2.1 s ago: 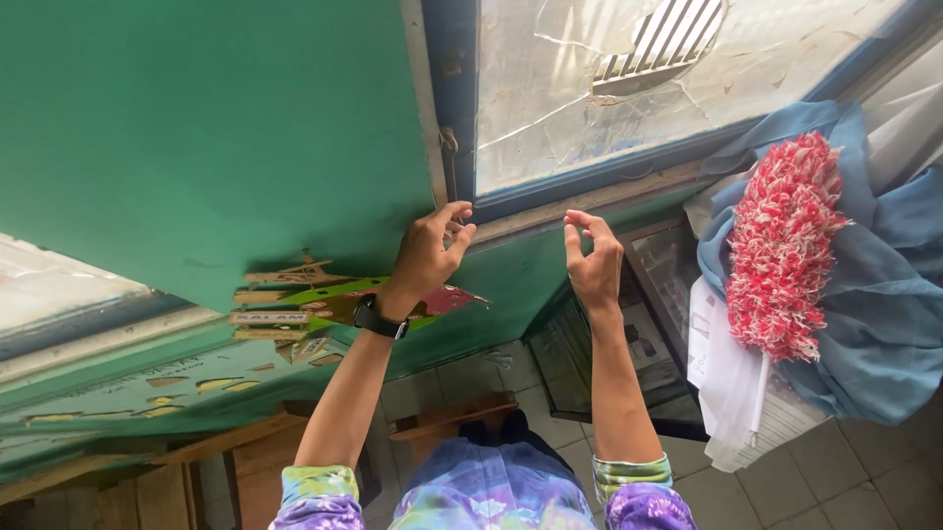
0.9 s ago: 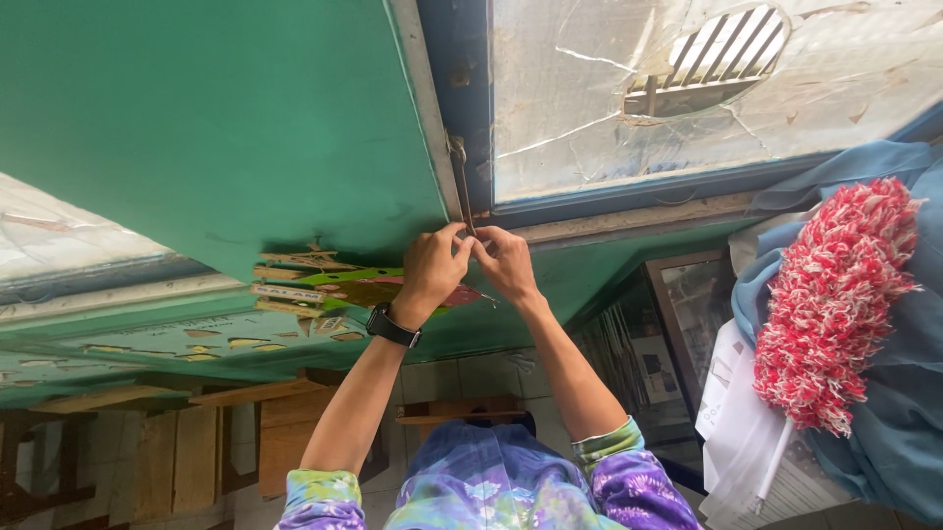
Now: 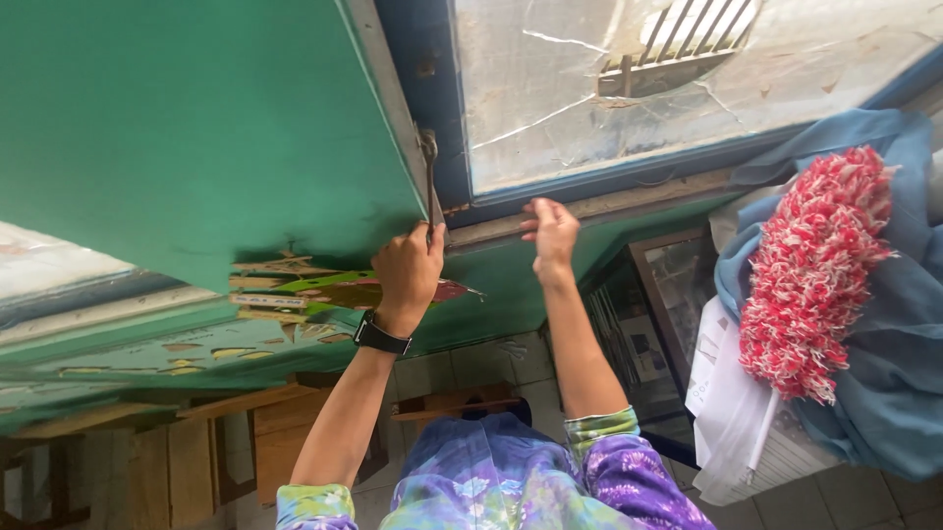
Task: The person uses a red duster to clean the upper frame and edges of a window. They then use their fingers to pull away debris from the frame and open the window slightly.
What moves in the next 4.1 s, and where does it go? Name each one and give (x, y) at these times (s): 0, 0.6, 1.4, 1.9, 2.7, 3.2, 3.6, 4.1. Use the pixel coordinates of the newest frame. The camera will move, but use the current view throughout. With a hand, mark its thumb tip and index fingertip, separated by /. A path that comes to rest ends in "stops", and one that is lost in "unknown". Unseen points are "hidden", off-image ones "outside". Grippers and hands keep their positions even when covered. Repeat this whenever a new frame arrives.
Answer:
metal window stay hook: (430, 188) (439, 181) stops
left hand: (442, 229)/(429, 238) (469, 238)/(461, 223) (444, 221)/(447, 217) (445, 217)/(451, 216) (449, 215)/(450, 215) (456, 211)/(459, 214) (467, 226)/(463, 219) (472, 228)/(465, 214)
right hand: (540, 200)/(533, 200) (648, 174)/(636, 183) stops

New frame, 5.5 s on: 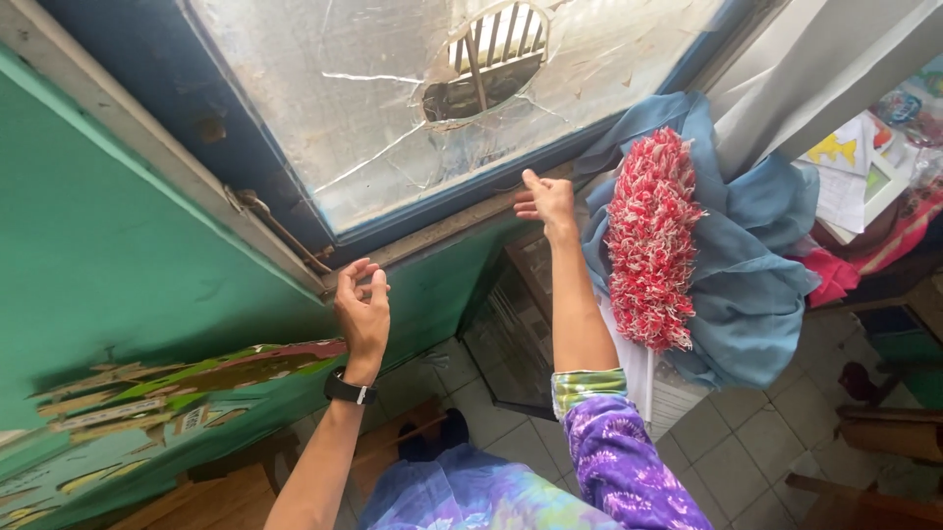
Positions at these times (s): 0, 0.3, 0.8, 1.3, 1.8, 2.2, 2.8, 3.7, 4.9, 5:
left hand: (379, 272)/(368, 260) (393, 271)/(385, 260) (397, 266)/(392, 257) (424, 269)/(421, 259) (464, 238)/(463, 226) (505, 213)/(518, 182) (506, 199)/(513, 176) (500, 201)/(508, 179) (495, 209)/(506, 179) (495, 209)/(505, 179)
right hand: (526, 169)/(524, 185) (532, 167)/(524, 179) (524, 161)/(519, 180) (638, 105)/(669, 71) (659, 136)/(678, 117) (658, 126)/(681, 105) (658, 118)/(680, 103) (671, 102)/(675, 101) (663, 100)/(673, 97) (660, 98)/(674, 95)

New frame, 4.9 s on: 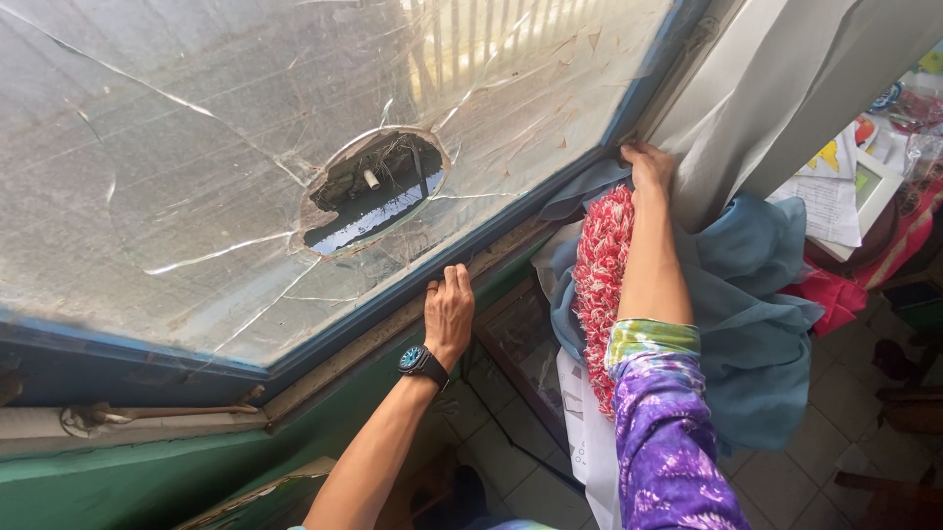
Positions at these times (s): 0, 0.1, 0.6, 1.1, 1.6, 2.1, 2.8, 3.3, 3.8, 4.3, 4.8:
blue-framed window with cracked pane: (354, 155) (354, 155) (354, 155) (354, 155) (354, 155) (354, 155) (354, 155) (354, 155) (354, 155) (354, 155) (401, 173)
metal window stay hook: (178, 412) (178, 412) (178, 412) (178, 412) (178, 412) (178, 412) (178, 412) (178, 412) (178, 412) (178, 412) (197, 415)
left hand: (452, 294)/(457, 264) (452, 294)/(456, 264) (453, 292)/(457, 265) (454, 291)/(457, 265) (456, 283)/(456, 258) (457, 322)/(448, 285) (366, 384)/(372, 385) (328, 402)/(335, 392) (320, 403)/(326, 391) (317, 390)/(322, 384) (313, 403)/(318, 393)
right hand: (619, 143)/(629, 138) (614, 143)/(630, 136) (621, 129)/(627, 144) (628, 125)/(628, 137) (624, 134)/(641, 133) (505, 241)/(521, 206) (412, 322)/(415, 311) (402, 318)/(404, 305) (407, 324)/(412, 314) (429, 288)/(435, 281) (443, 269)/(447, 269)

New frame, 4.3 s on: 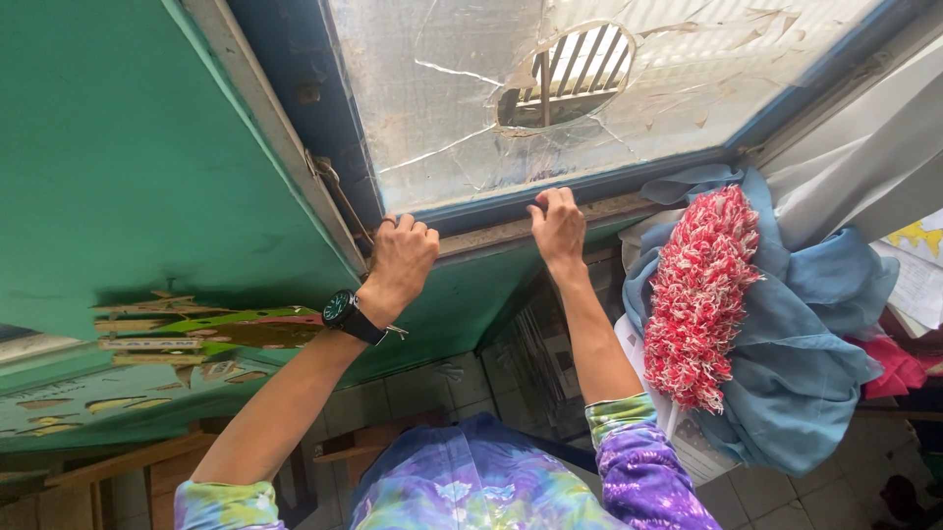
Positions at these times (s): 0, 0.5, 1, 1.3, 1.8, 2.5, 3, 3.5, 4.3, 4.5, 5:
blue-framed window with cracked pane: (560, 85) (561, 89) (551, 61) (542, 40) (541, 32) outside outside outside outside outside outside
metal window stay hook: (351, 209) (349, 210) (340, 200) (335, 196) (331, 186) (360, 168) (373, 111) (378, 103) (407, 141) (403, 119) (337, 57)
left hand: (417, 250)/(422, 246) (411, 258)/(419, 251) (396, 237)/(395, 237) (372, 224)/(372, 226) (359, 228)/(361, 236) (391, 171)/(396, 177) (389, 100)/(399, 85) (401, 104)/(399, 85) (439, 153)/(449, 133) (435, 124)/(442, 105) (355, 39)/(345, 6)
right hand: (530, 208)/(538, 203) (543, 201)/(546, 203) (529, 162)/(530, 166) (522, 146)/(524, 149) (517, 139)/(520, 141) (513, 125)/(518, 127) (506, 105)/(514, 107) (503, 79)/(506, 83) (504, 90)/(510, 93) stops

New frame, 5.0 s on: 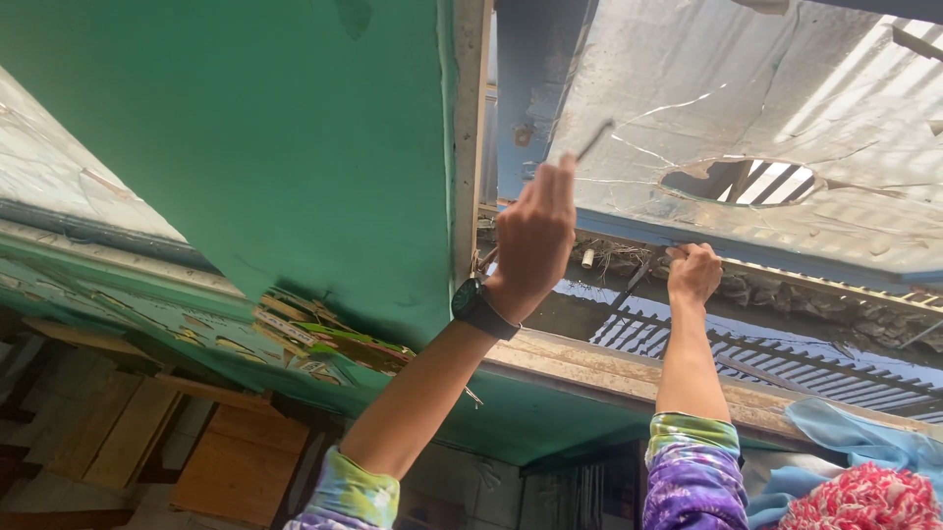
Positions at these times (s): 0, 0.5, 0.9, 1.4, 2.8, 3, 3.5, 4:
blue-framed window with cracked pane: (741, 132) (744, 120) (741, 109) (741, 105) (743, 99) (742, 102) (745, 98) (768, 107)
metal window stay hook: (545, 197) (511, 193) (509, 187) (504, 178) (509, 183) (507, 182) (507, 182) (516, 179)
left hand: (565, 184)/(569, 160) (531, 186)/(537, 126) (532, 188)/(530, 129) (513, 183)/(505, 130) (525, 191)/(511, 144) (525, 203)/(512, 144) (540, 203)/(512, 144) (552, 207)/(517, 144)
right hand: (673, 246)/(679, 249) (677, 231)/(682, 235) (679, 218)/(683, 221) (683, 208)/(686, 211) (683, 206)/(686, 208) (682, 206)/(686, 208) (682, 207)/(683, 209) (695, 223)/(711, 214)

